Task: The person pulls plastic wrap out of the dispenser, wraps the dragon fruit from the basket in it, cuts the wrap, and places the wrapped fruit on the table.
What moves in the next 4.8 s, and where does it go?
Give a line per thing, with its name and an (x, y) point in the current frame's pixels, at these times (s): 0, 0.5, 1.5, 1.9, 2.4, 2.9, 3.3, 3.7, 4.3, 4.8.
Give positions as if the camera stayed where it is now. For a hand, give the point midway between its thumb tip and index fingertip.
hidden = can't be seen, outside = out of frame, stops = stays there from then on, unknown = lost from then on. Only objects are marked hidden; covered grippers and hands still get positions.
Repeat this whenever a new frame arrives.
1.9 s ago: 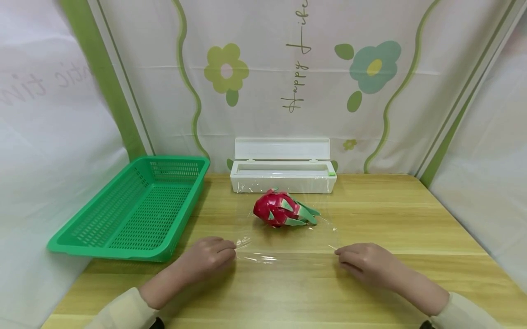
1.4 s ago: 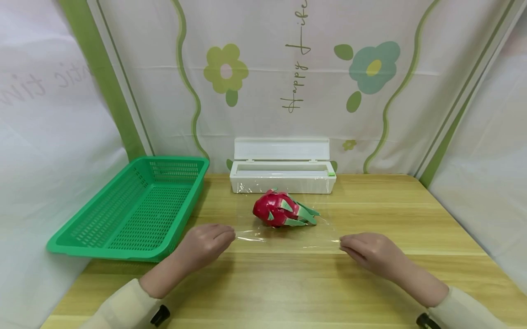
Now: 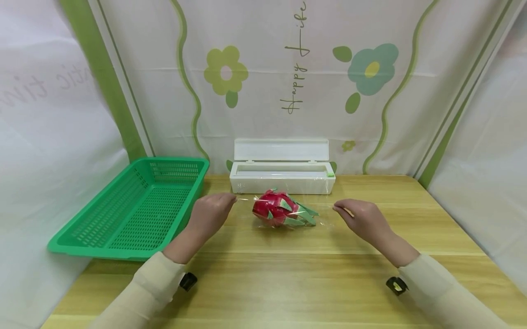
left hand: (234, 201) (236, 199) (259, 212) (270, 231) (270, 228) (270, 228) (270, 226) (270, 225) (270, 220) (270, 213)
right hand: (336, 210) (332, 210) (329, 208) (328, 208) (331, 206) (316, 215) (297, 221) (293, 218) (288, 216) (287, 211)

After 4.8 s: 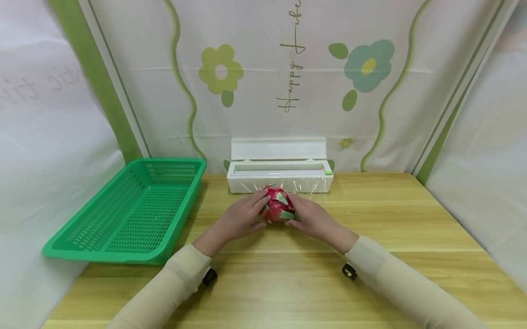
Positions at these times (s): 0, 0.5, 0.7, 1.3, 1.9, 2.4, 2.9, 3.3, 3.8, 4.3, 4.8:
left hand: (268, 213) (269, 210) (269, 211) (269, 206) (269, 201) (268, 206) (267, 209) (267, 210) (267, 211) (269, 215) (270, 215)

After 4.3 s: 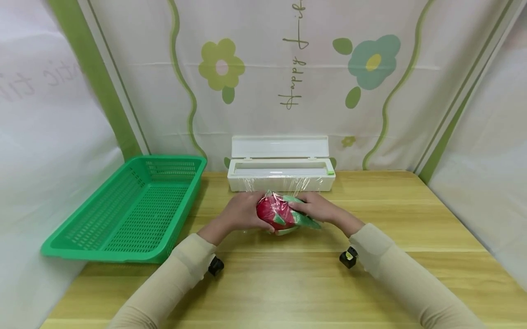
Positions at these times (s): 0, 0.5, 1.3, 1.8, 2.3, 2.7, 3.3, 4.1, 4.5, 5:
red and green dragon fruit: (280, 212) (280, 212) (278, 211) (276, 210) (276, 209) (278, 207) (282, 205) (283, 203) stops
clear plastic wrap sheet: (281, 203) (282, 204) (279, 202) (279, 201) (279, 199) (280, 197) (285, 197) (288, 195) stops
left hand: (271, 215) (271, 214) (271, 212) (270, 213) (272, 211) (272, 209) (275, 202) (279, 196) (280, 194) (277, 191)
right hand: (292, 209) (293, 201) (279, 218) (278, 214) (279, 212) (280, 210) (284, 207) (287, 202) (288, 202) (293, 202)

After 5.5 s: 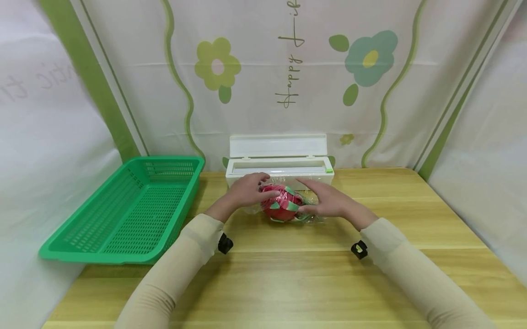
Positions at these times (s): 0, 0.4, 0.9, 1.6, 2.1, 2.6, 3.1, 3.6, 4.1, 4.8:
left hand: (275, 186) (282, 181) (300, 176) (324, 172) (326, 172) (327, 171) (328, 171) (326, 170) (325, 170) (318, 172)
right hand: (298, 194) (312, 179) (327, 171) (325, 174) (327, 174) (330, 176) (329, 174) (328, 176) (328, 175) (324, 176)

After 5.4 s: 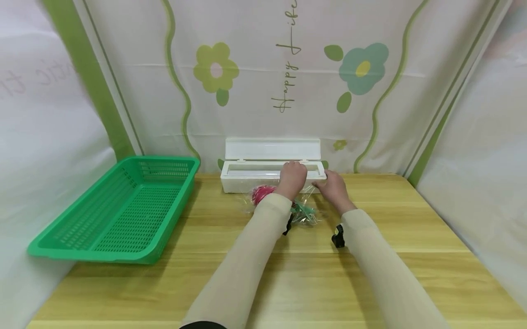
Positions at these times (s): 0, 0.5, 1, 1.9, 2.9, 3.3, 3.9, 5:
small green cutter slider: hidden hidden hidden hidden (245, 174) (233, 174) (226, 174) (226, 173)
left hand: (300, 174) (282, 176) (272, 176) (250, 176) (241, 174) (230, 174) (222, 174) (221, 173)

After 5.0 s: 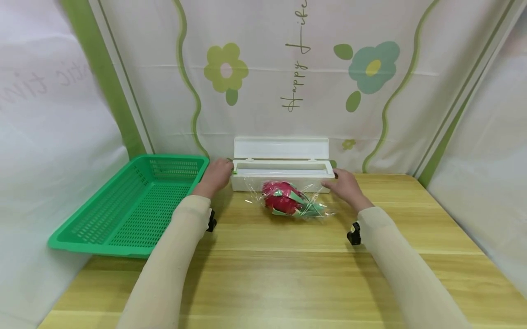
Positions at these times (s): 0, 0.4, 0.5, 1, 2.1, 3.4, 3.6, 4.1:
left hand: (229, 172) (232, 169) (235, 170) (246, 175) (247, 177) (246, 186) (250, 184) (266, 189)
right hand: (329, 177) (330, 178) (330, 176) (320, 180) (321, 182) (311, 206) (310, 202) (303, 200)

